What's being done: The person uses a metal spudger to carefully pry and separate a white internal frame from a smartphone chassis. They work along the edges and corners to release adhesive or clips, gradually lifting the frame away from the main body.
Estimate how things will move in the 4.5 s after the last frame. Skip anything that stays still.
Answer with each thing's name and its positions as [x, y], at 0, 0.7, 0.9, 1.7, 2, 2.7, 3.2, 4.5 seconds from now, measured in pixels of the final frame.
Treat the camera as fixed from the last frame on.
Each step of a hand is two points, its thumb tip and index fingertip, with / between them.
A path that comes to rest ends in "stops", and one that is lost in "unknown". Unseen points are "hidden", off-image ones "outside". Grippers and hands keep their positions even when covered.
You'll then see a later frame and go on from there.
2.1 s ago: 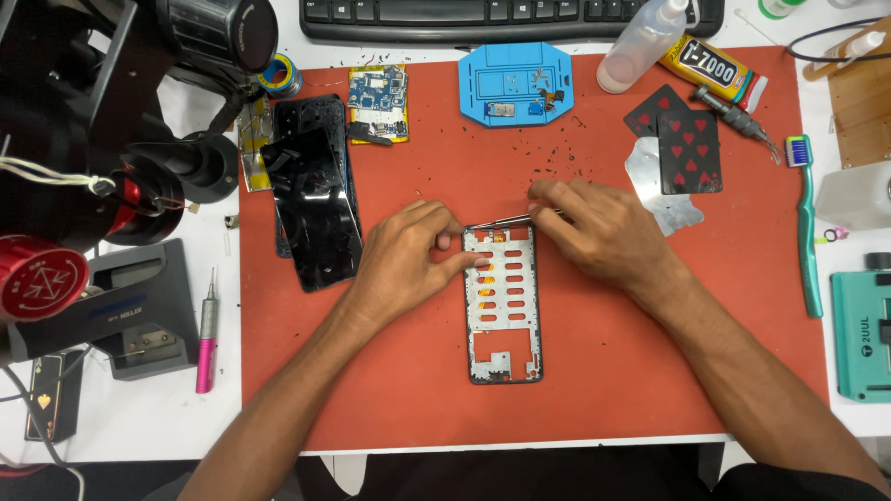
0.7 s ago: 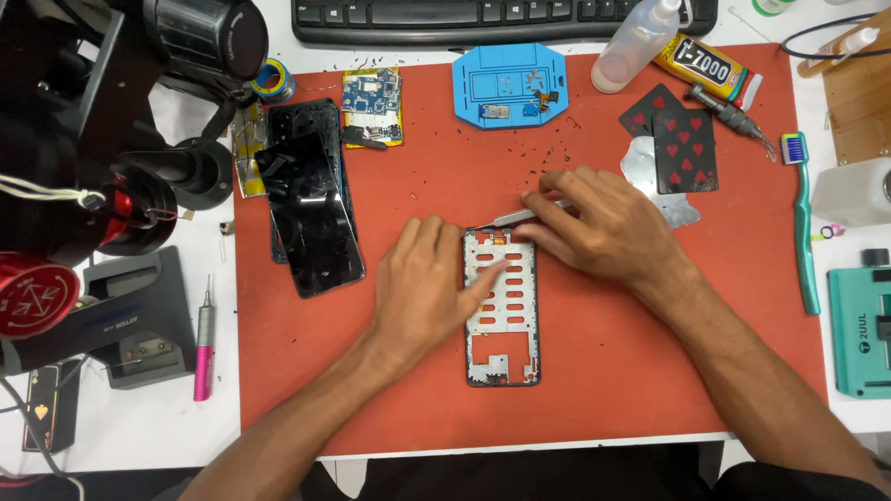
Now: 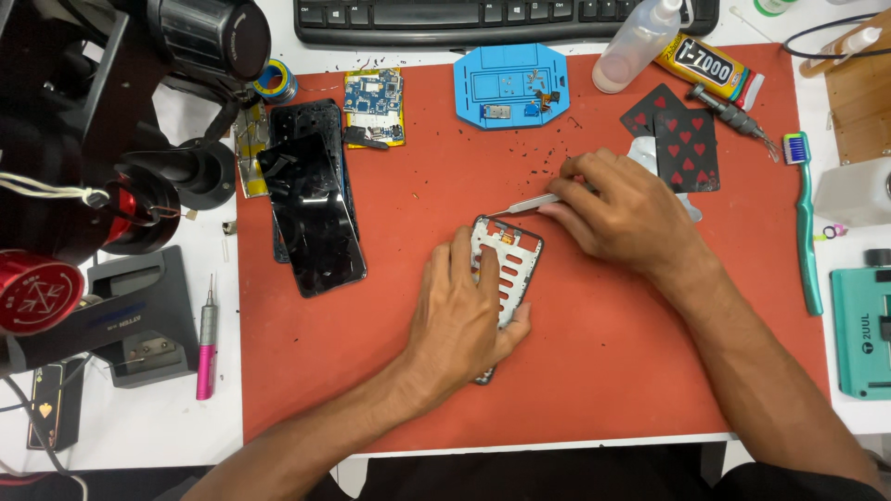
smartphone chassis with white internal frame: [494, 298] [464, 259] stops
metal tweezers (prying tool): [551, 198] [581, 191] [581, 193] [582, 187] stops
left hand: [522, 304]/[488, 252] [512, 281]/[493, 205] stops
right hand: [543, 197]/[557, 189] [568, 186]/[592, 187] [579, 184]/[603, 193] [568, 185]/[584, 177] [567, 187]/[585, 187] [577, 184]/[593, 189] [571, 179]/[588, 190] [555, 188]/[576, 180]

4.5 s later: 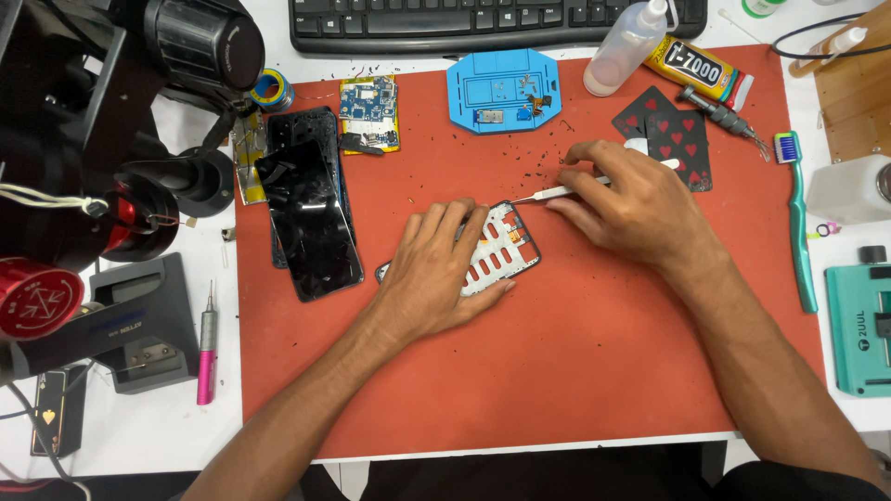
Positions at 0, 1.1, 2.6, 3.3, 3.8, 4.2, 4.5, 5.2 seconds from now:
smartphone chassis with white internal frame: [461, 262] [461, 262] [456, 263] [446, 242] stops
metal tweezers (prying tool): [572, 188] [571, 189] [577, 191] [590, 212] [594, 218] [589, 222] stops
left hand: [507, 283]/[486, 212] [507, 283]/[487, 210] [502, 292]/[490, 212] [464, 290]/[507, 235] [520, 288]/[517, 235] [517, 299]/[514, 235] stops
right hand: [549, 190]/[569, 182] [551, 194]/[572, 185] [550, 195]/[572, 184] [577, 217]/[588, 211] [576, 222]/[591, 214] [566, 229]/[583, 214] [578, 220]/[597, 220] [567, 233]/[580, 218]

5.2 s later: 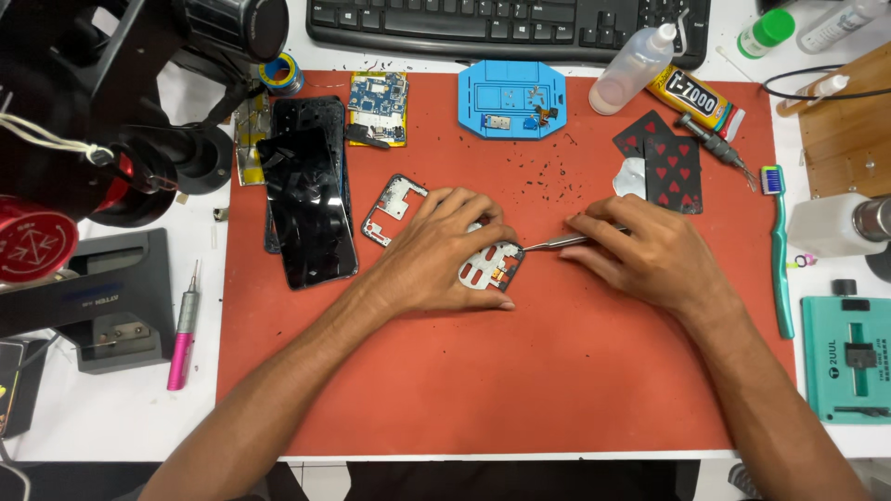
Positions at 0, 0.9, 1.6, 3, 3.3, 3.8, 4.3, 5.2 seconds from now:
right hand: [563, 242]/[576, 228] [578, 230]/[583, 235] [574, 235]/[589, 235] [569, 233]/[577, 232] [559, 242]/[571, 228] [568, 237]/[573, 230] [559, 241]/[572, 228] [566, 234]/[579, 232]

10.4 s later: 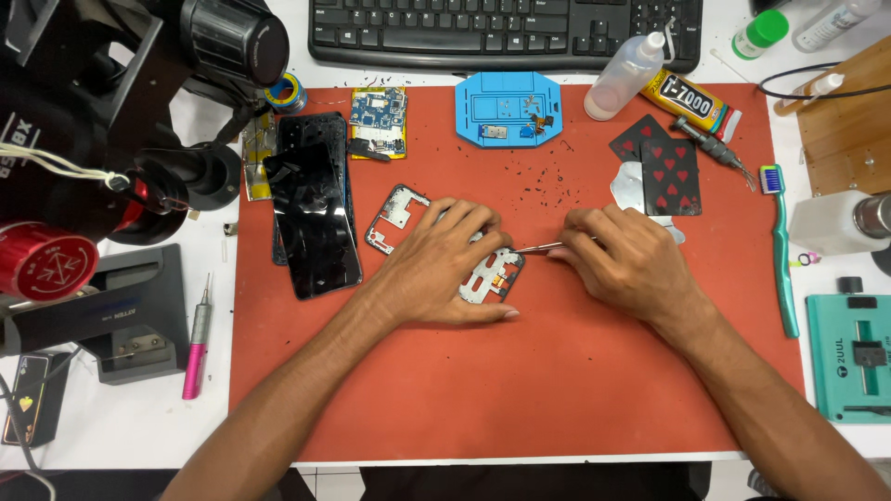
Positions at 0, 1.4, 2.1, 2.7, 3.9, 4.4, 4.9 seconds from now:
right hand: [555, 242]/[569, 238] [558, 240]/[573, 242] [562, 238]/[580, 247] [564, 235]/[581, 248] [569, 236]/[586, 250] [563, 238]/[583, 245] [556, 239]/[573, 235]

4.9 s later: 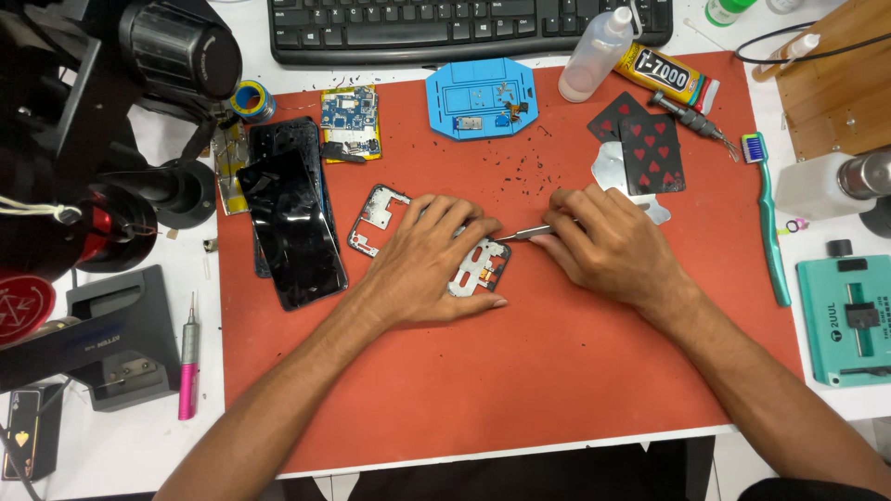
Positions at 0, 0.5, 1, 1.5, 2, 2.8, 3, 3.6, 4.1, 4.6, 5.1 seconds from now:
smartphone chassis with white internal frame: [429, 248] [430, 248] [435, 253] [437, 256] [437, 256] [437, 256] [437, 256] [437, 256] [437, 256] [438, 256] [451, 259]
metal tweezers (prying tool): [558, 227] [560, 225] [553, 259] [572, 262] [572, 275] [567, 279] [567, 280] [562, 267] [610, 217] [562, 233] [567, 243]
left hand: [502, 302]/[498, 229] [501, 295]/[501, 224] [502, 270]/[495, 270] [509, 294]/[495, 291] [508, 314]/[492, 312] [519, 313]/[489, 319] [517, 312]/[486, 318] [513, 283]/[499, 279] [509, 190]/[512, 176] [472, 323]/[484, 235] [511, 309]/[485, 233]
right hand: [538, 228]/[555, 221] [554, 217]/[545, 219] [526, 262]/[511, 252] [522, 290]/[530, 273] [525, 304]/[547, 298] [522, 304]/[547, 302] [519, 302]/[546, 302] [523, 281]/[546, 271] [562, 232]/[568, 206] [553, 231]/[542, 228] [559, 239]/[561, 248]

